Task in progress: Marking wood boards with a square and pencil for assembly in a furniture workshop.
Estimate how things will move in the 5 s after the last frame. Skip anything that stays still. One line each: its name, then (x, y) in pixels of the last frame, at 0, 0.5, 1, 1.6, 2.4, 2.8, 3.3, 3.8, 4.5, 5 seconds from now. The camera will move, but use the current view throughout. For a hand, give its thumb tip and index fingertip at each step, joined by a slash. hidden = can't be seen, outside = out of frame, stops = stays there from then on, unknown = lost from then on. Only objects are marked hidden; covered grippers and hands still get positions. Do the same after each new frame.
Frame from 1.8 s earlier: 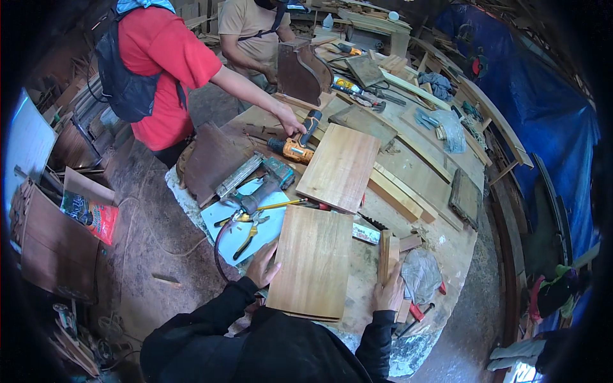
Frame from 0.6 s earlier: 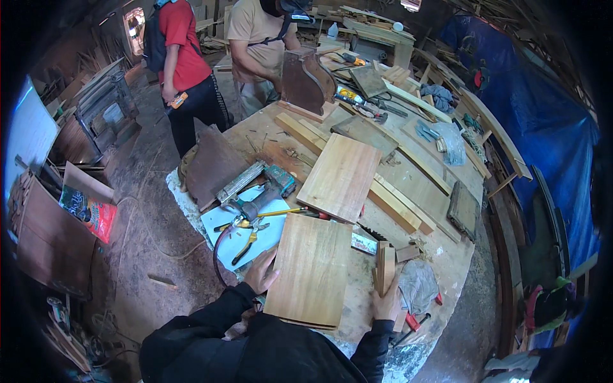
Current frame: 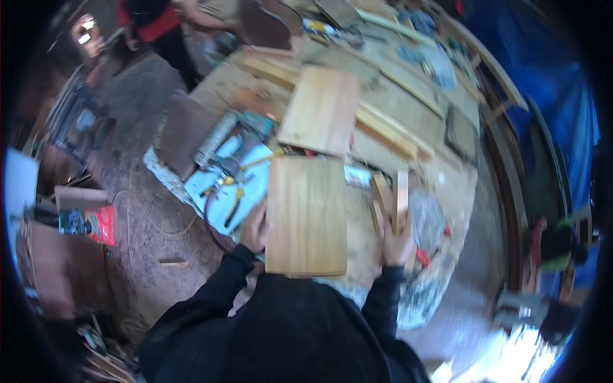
metal try square: (357, 177) (357, 177) (357, 177) (357, 177) (357, 177) (348, 177) (349, 166) (359, 168) (370, 170) (374, 182)
light wooden strip: (400, 199) (387, 214) (386, 201) (393, 214) (392, 221) stops
short pale wooden strip: (383, 195) (378, 207) (376, 200) (378, 219) stops
right hand: (386, 223)/(409, 212) (380, 236)/(401, 220) (379, 223)/(397, 207) (386, 237)/(406, 221) (378, 205)/(392, 188) (354, 186)/(354, 171) (374, 189)/(370, 174) (390, 189)/(385, 175) (408, 189)/(399, 174) (411, 213)/(405, 197)

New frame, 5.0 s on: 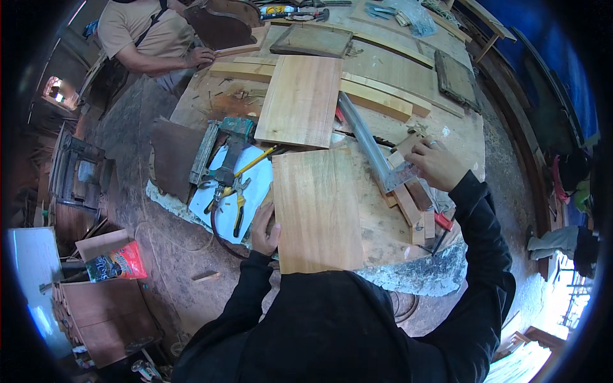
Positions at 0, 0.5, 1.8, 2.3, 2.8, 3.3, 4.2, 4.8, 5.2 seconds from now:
metal try square: (372, 151) (369, 165) (342, 214) (343, 218) (343, 230) (345, 228) (339, 223) stops
left hand: (279, 224)/(273, 205) (283, 222)/(271, 196) (340, 267)/(349, 244) (327, 266)/(340, 251) (330, 277)/(341, 262) (293, 277)/(275, 261) (279, 266)/(284, 266) stops
right hand: (419, 175)/(410, 160) (432, 225)/(427, 199) (354, 243)/(360, 225) (357, 252)/(363, 236) (365, 264)/(370, 253) (356, 270)/(361, 257) (348, 272)/(342, 261) (349, 269)/(344, 269) (349, 272)/(346, 269)

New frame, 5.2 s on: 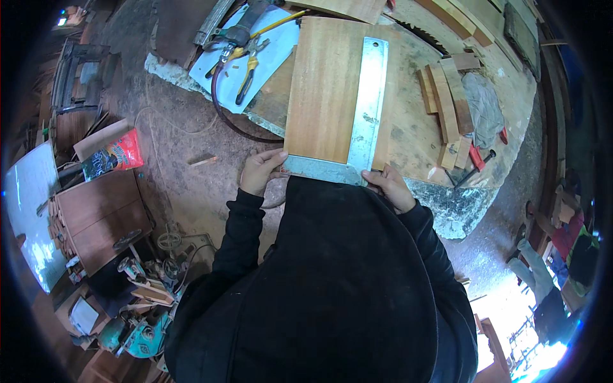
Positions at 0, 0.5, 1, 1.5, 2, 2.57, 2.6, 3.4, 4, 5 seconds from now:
metal try square: (367, 115) (366, 118) (366, 119) (366, 113) (358, 125) (361, 119) (361, 120) (364, 119) (365, 120) (364, 111)
left hand: (281, 152)/(287, 150) (277, 151)/(283, 153) (281, 157)/(284, 150) (281, 154)/(285, 147) (279, 159)/(282, 152) (277, 156)/(281, 149) (277, 156)/(281, 149) (276, 149)/(282, 147) (286, 165)/(290, 174) (347, 187)/(366, 133)
right hand: (363, 173)/(359, 168) (362, 173)/(357, 168) (363, 175)/(359, 173) (363, 172)/(359, 167) (390, 157)/(393, 158) (368, 78)/(385, 56) stops

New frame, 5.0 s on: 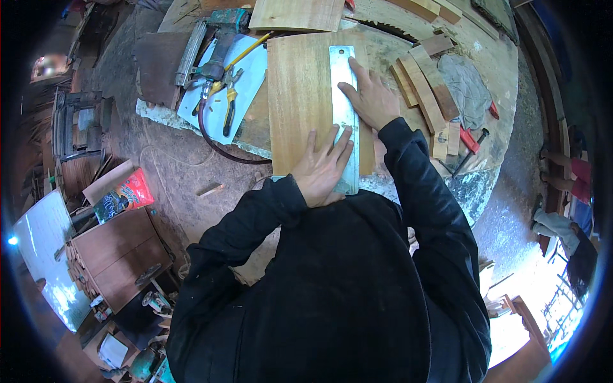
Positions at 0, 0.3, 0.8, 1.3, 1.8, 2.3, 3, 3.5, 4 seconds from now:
left hand: (343, 197)/(351, 141) (338, 194)/(350, 140) (338, 198)/(350, 142) (336, 195)/(350, 139) (336, 197)/(351, 140) (339, 194)/(352, 139) (352, 178)/(359, 152) (340, 190)/(358, 143) (335, 189)/(353, 136)
right hand: (340, 86)/(354, 61) (342, 87)/(356, 61) (352, 78)/(357, 54) (363, 70)/(352, 50) (360, 78)/(353, 50) (354, 79)/(362, 51) (353, 87)/(365, 52) (356, 83)/(367, 49) (364, 77)/(375, 51)

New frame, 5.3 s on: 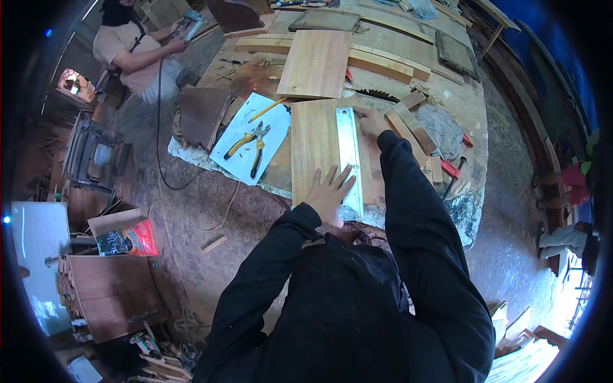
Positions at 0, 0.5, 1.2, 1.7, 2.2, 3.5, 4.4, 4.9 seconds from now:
metal try square: (350, 161) (348, 162) (352, 119) (351, 135) (351, 162) (358, 162) (354, 162) (362, 158)
yellow pencil: (267, 109) (267, 109) (267, 112) (237, 82) (418, 146) (385, 190) (388, 188) (384, 193)
left hand: (337, 223)/(353, 177) (339, 224)/(351, 177) (358, 203)/(355, 186) (345, 225)/(348, 193) (341, 226)/(355, 179) (353, 226)/(365, 180) (354, 229)/(362, 180) (364, 224)/(370, 181)
right hand: (360, 117)/(351, 107) (375, 190)/(363, 175) (278, 113)/(272, 103) (244, 92)/(244, 78) (406, 147)/(409, 135) (373, 193)/(378, 177) (385, 185)/(377, 175) (374, 195)/(379, 178)

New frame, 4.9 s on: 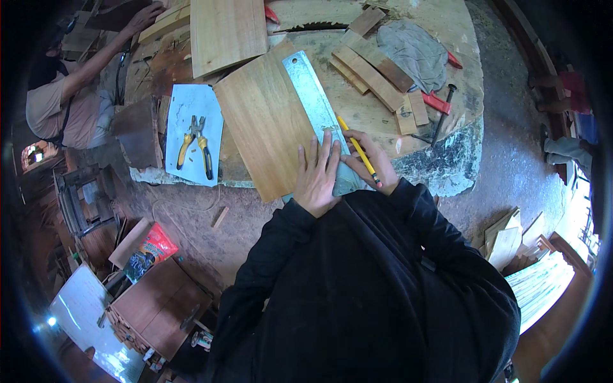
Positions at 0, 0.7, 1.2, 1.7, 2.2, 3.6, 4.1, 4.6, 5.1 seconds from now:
metal try square: (320, 115) (327, 118) (326, 131) (345, 150) (349, 156) (370, 132) (360, 139) (362, 138) (365, 137)
yellow pencil: (358, 148) (403, 114) (441, 174) (424, 168) (404, 149) (410, 164) (404, 167) stops
light wooden strip: (369, 79) (368, 88) (412, 170) (405, 171) (391, 142) (399, 160) (390, 160) (390, 162) (394, 166)
left hand: (343, 191)/(336, 142) (345, 191)/(345, 150) (339, 196)/(344, 160) (356, 198)/(351, 165) (364, 198)/(352, 167) (374, 194)/(388, 171) (371, 203)/(383, 179) (373, 202)/(386, 178) (375, 200)/(388, 176)
right hand: (346, 158)/(347, 134) (386, 118)/(395, 97) (434, 184)/(435, 167) (412, 177)/(418, 159) (388, 156)/(398, 138) (397, 167)/(400, 155) (393, 173)/(393, 161) stops

